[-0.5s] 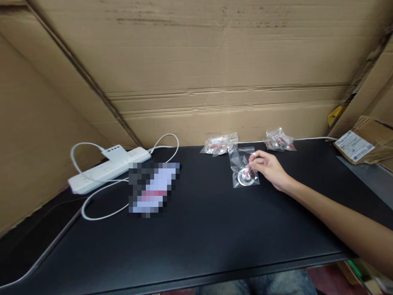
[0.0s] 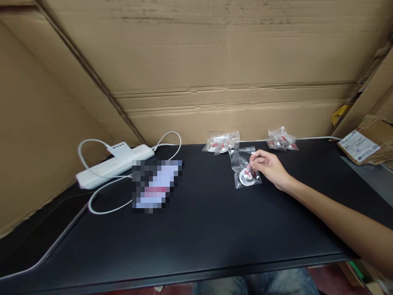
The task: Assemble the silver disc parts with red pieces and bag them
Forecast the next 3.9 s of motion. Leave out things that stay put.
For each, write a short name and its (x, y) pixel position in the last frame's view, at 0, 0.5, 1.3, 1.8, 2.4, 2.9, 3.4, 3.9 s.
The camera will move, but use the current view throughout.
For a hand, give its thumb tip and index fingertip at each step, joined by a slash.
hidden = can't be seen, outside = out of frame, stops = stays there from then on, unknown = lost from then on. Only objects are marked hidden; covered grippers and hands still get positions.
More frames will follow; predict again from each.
clear plastic bag with silver disc and red piece: (246, 172) (245, 171) (245, 181) (243, 182) (244, 182) (244, 186) (243, 187) (242, 172)
right hand: (247, 164)/(251, 163) (248, 162)/(252, 161) (247, 165)/(244, 158) (250, 166)/(244, 166) (244, 167)/(245, 171) (242, 173)/(244, 175) (247, 173)/(241, 172) (242, 180)/(239, 176)

